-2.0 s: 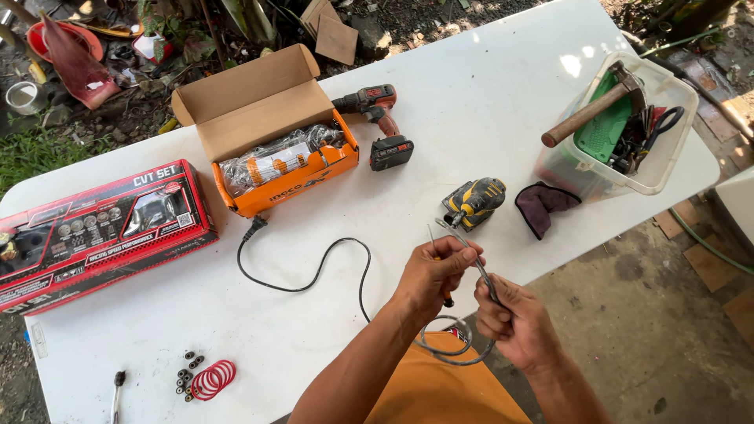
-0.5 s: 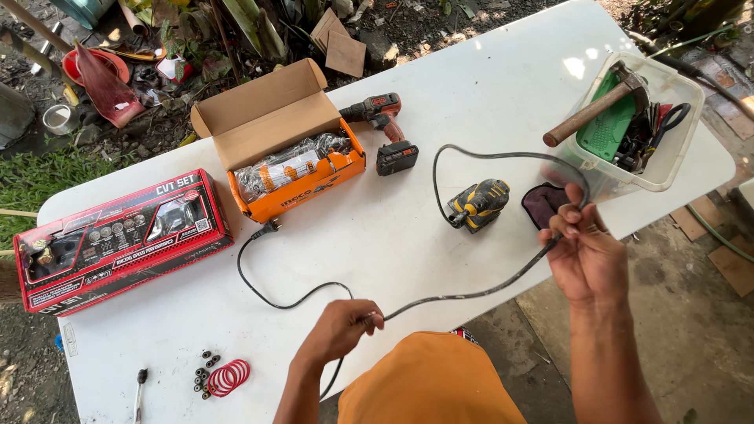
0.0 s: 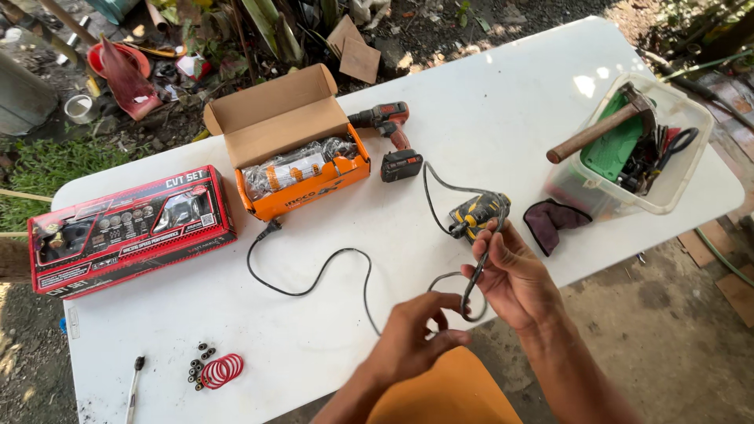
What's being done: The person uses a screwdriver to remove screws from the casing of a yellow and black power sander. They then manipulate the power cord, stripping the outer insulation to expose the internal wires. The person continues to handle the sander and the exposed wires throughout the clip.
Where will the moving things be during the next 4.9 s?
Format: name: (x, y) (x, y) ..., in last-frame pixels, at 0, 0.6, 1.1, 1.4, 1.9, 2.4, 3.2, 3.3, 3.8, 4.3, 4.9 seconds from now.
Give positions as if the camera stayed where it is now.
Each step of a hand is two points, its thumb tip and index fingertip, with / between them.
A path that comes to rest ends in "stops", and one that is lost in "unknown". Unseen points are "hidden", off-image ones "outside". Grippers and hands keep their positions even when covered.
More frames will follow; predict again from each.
black power cord: (471, 289) (457, 250) (458, 254) (462, 258) (473, 261) (482, 256) (481, 257) (481, 257) (484, 263) (473, 264) (489, 253)
small orange-handled screwdriver: (429, 332) (427, 312) (453, 278) (466, 272) (485, 273) (485, 268) (494, 270) (484, 270) (474, 266) (434, 269) (484, 262)
left hand: (460, 332)/(456, 306) (444, 308)/(433, 309) (447, 284)/(451, 274) (464, 284)/(466, 276) (479, 287)/(479, 273) (483, 288)/(488, 268) (481, 289)/(485, 263) (479, 286)/(483, 261) (479, 272)/(478, 263) (458, 248)/(461, 261) (484, 269)/(474, 275)
right hand: (500, 238)/(494, 226) (466, 263)/(444, 249) (478, 273)/(443, 246) (476, 281)/(455, 253) (490, 282)/(476, 251) (498, 278)/(486, 249) (496, 279)/(485, 250) (496, 281)/(484, 249) (495, 285)/(484, 245) (489, 277)/(473, 294) (494, 268)/(479, 262)

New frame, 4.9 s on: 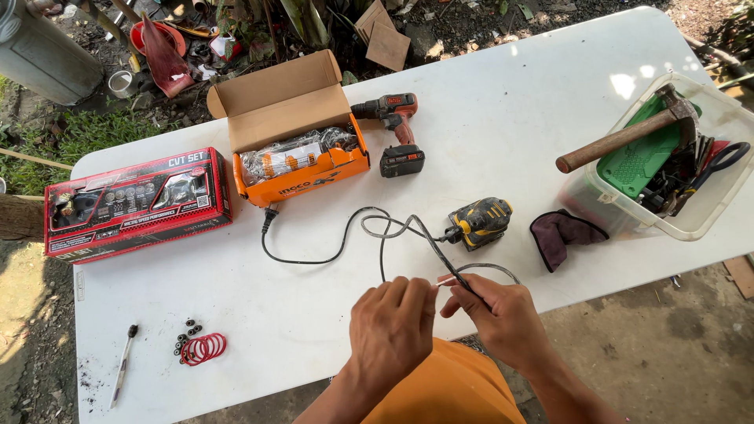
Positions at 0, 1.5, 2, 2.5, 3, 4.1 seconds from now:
black power cord: (454, 272) (458, 275) (451, 276) (455, 288) (422, 285) (485, 321)
small orange-handled screwdriver: (438, 284) (451, 296) (448, 294) (402, 275) (308, 250) (434, 328)
left hand: (435, 291)/(425, 296) (446, 298)/(433, 311) (446, 297)/(430, 310) (424, 271)/(433, 275) (310, 230)/(332, 244) (445, 329)/(451, 321)
right hand: (455, 290)/(443, 280) (461, 302)/(443, 290) (462, 302)/(449, 284) (468, 316)/(451, 299) (502, 319)/(504, 310) (525, 314)/(519, 306)

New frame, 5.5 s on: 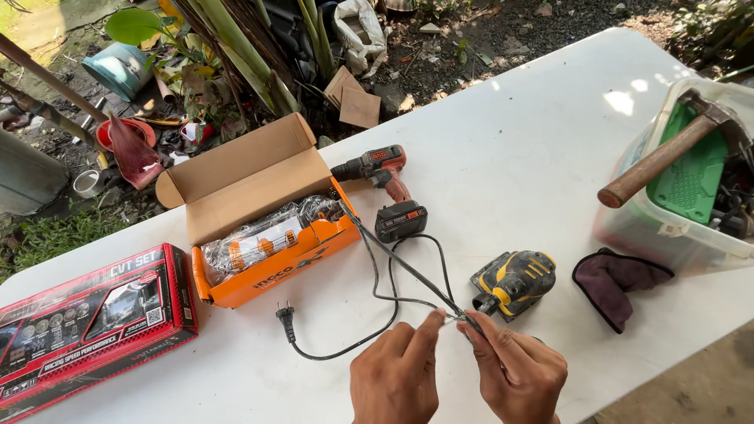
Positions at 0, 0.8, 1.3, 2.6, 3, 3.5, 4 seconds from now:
black power cord: (438, 293) (439, 302) (441, 304) (482, 369) (499, 343) (508, 349) (519, 353)
small orange-handled screwdriver: (448, 318) (446, 332) (453, 334) (430, 349) (453, 351) (521, 388) (494, 378)
left hand: (431, 345)/(436, 317) (430, 349)/(441, 319) (428, 356)/(437, 325) (463, 353)/(466, 358) (479, 351)/(468, 340) (485, 410)/(514, 371) (475, 397)/(482, 372)
right hand: (470, 326)/(476, 307) (468, 332)/(472, 313) (480, 343)/(482, 320) (549, 404)/outside (535, 393)/(509, 400) (542, 392)/(519, 367) (559, 405)/(533, 381)

